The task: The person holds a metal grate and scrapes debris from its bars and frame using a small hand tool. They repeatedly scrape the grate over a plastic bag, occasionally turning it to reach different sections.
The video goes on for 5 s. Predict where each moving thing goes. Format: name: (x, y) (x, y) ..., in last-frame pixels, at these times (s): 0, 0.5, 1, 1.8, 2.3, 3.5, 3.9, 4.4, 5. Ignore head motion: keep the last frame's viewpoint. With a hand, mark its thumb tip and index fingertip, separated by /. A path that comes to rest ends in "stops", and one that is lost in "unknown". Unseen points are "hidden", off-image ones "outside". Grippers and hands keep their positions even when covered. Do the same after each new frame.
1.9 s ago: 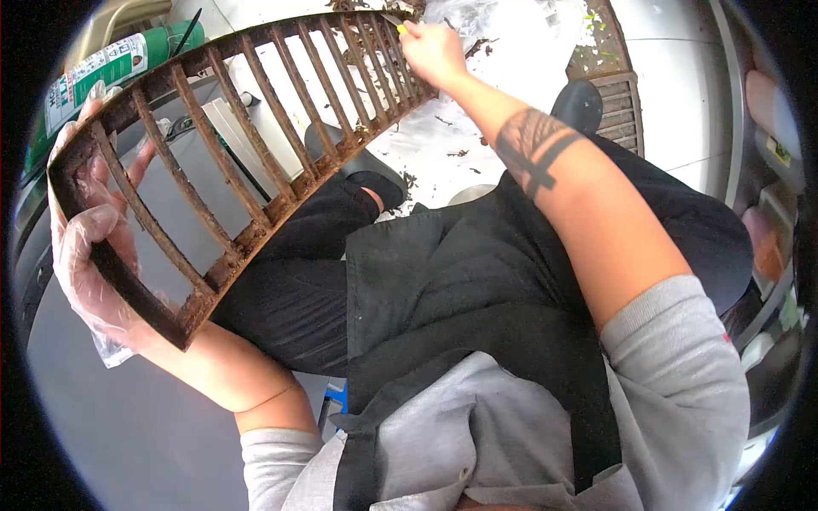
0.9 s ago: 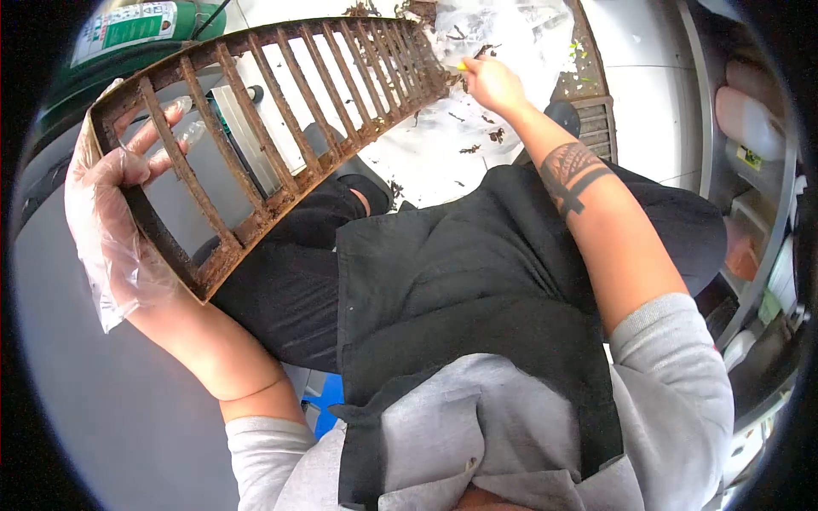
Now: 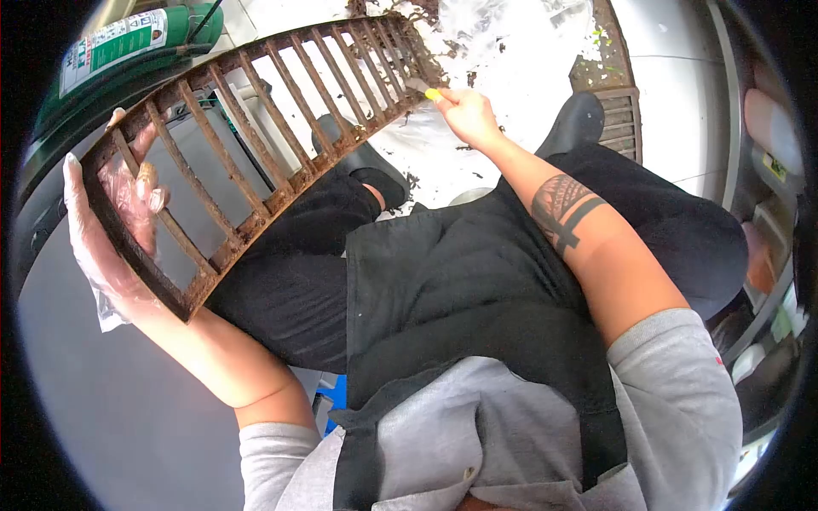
rusty metal grate: (268, 115) (264, 116) (268, 115) (271, 116) (266, 119) (261, 110) (254, 138) (211, 219) (253, 234)
yellow-handled scraper: (431, 93) (418, 74) (452, 93) (438, 92) (409, 39) (409, 32) (401, 30) (465, 93) (443, 124)
left hand: (80, 158)/(123, 112) (85, 158)/(131, 117) (82, 162)/(124, 113) (85, 160)/(121, 117) (82, 162)/(125, 119) (94, 150)/(127, 116) (106, 186)/(128, 154) (80, 239)/(101, 209) (122, 259)/(171, 227)
right hand: (437, 100)/(438, 94) (421, 72)/(423, 79) (457, 96)/(459, 99) (438, 89)/(444, 97) (407, 41)/(420, 49) (410, 38)/(420, 47) (404, 21)/(396, 29) (462, 76)/(463, 89) (443, 130)/(452, 143)

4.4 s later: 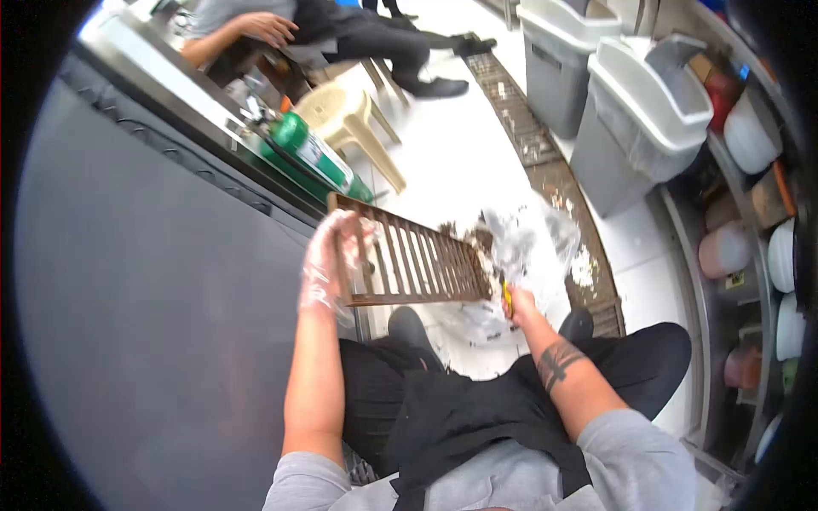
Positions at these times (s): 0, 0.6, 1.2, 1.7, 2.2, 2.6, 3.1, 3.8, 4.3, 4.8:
rusty metal grate: (412, 261) (415, 285) (411, 258) (415, 258) (410, 256) stops
yellow-handled scraper: (506, 295) (494, 304) (466, 297) (466, 298) (459, 257) (459, 252) (459, 261) (473, 297) (474, 289) (467, 259)
left hand: (339, 208)/(353, 215) (355, 238)/(370, 258) (350, 231)/(359, 231) (351, 234)/(356, 229) stops
right hand: (506, 284)/(506, 292) (494, 307)/(497, 318) (469, 303)/(468, 296) (467, 300)/(467, 296) (459, 260)/(461, 257) (458, 254)/(461, 251) (459, 262)/(461, 258) (474, 298)/(476, 294) (474, 290)/(475, 288) (469, 260)/(470, 265)

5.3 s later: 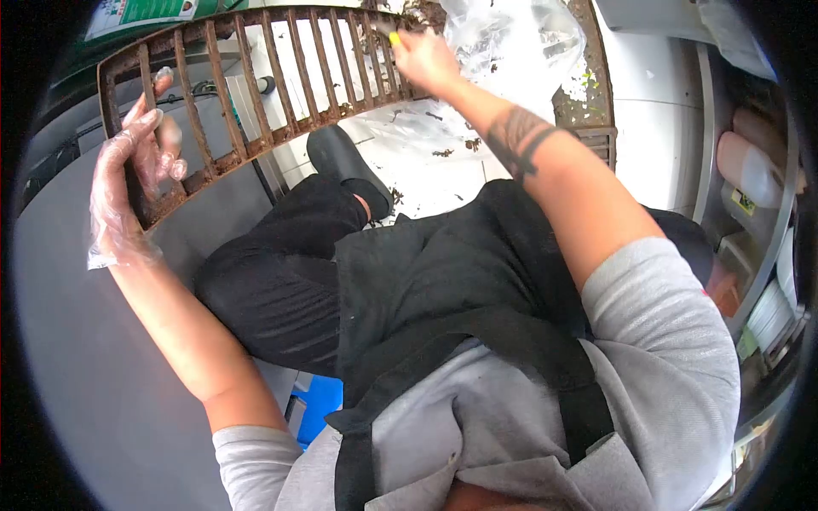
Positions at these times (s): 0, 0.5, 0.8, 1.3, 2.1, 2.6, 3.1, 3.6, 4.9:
yellow-handled scraper: (394, 38) (402, 66) (403, 25) (424, 103) (421, 82) (406, 36) (413, 56) (423, 30) (423, 76)
left hand: (146, 115)/(172, 83) (144, 107)/(170, 77) (147, 117)/(174, 86) (145, 118)/(168, 89) (152, 110)/(170, 84) (151, 110)/(169, 84) (144, 114)/(172, 84) (145, 119)/(170, 91) (116, 124)/(163, 88)
right hand: (395, 44)/(396, 38) (405, 71)/(410, 71) (402, 27)/(405, 36) (425, 106)/(428, 97) (421, 84)/(426, 80) (408, 42)/(410, 41) (411, 57)/(419, 54) (429, 22)/(424, 33) (430, 91)/(431, 83)

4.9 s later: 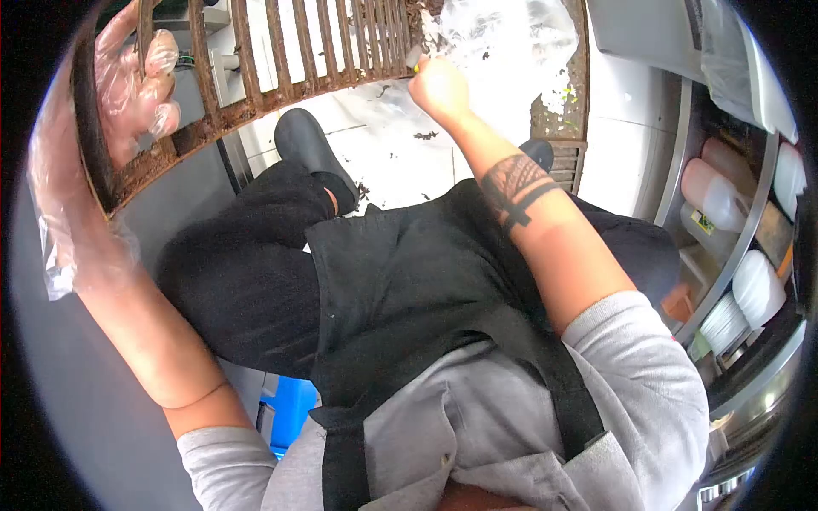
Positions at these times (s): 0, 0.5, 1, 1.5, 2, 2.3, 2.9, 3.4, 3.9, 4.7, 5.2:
rusty metal grate: (274, 28) (278, 23) (285, 27) (297, 32) (307, 23) (304, 16) outside (301, 23) (308, 30) (314, 29) (308, 22)
yellow-handled scraper: (417, 65) (415, 66) (414, 56) (425, 53) (426, 43) (428, 36) (429, 36) (448, 72) (442, 89) (428, 75) (428, 80)
right hand: (421, 81)/(423, 73) (421, 72)/(424, 65) (420, 71)/(421, 61) (429, 72)/(435, 59) (432, 59)/(436, 53) (435, 54)/(440, 47) (434, 51)/(442, 38) (447, 79)/(444, 78) (443, 95)/(446, 99) (425, 94)/(435, 85) (427, 96)/(434, 90)

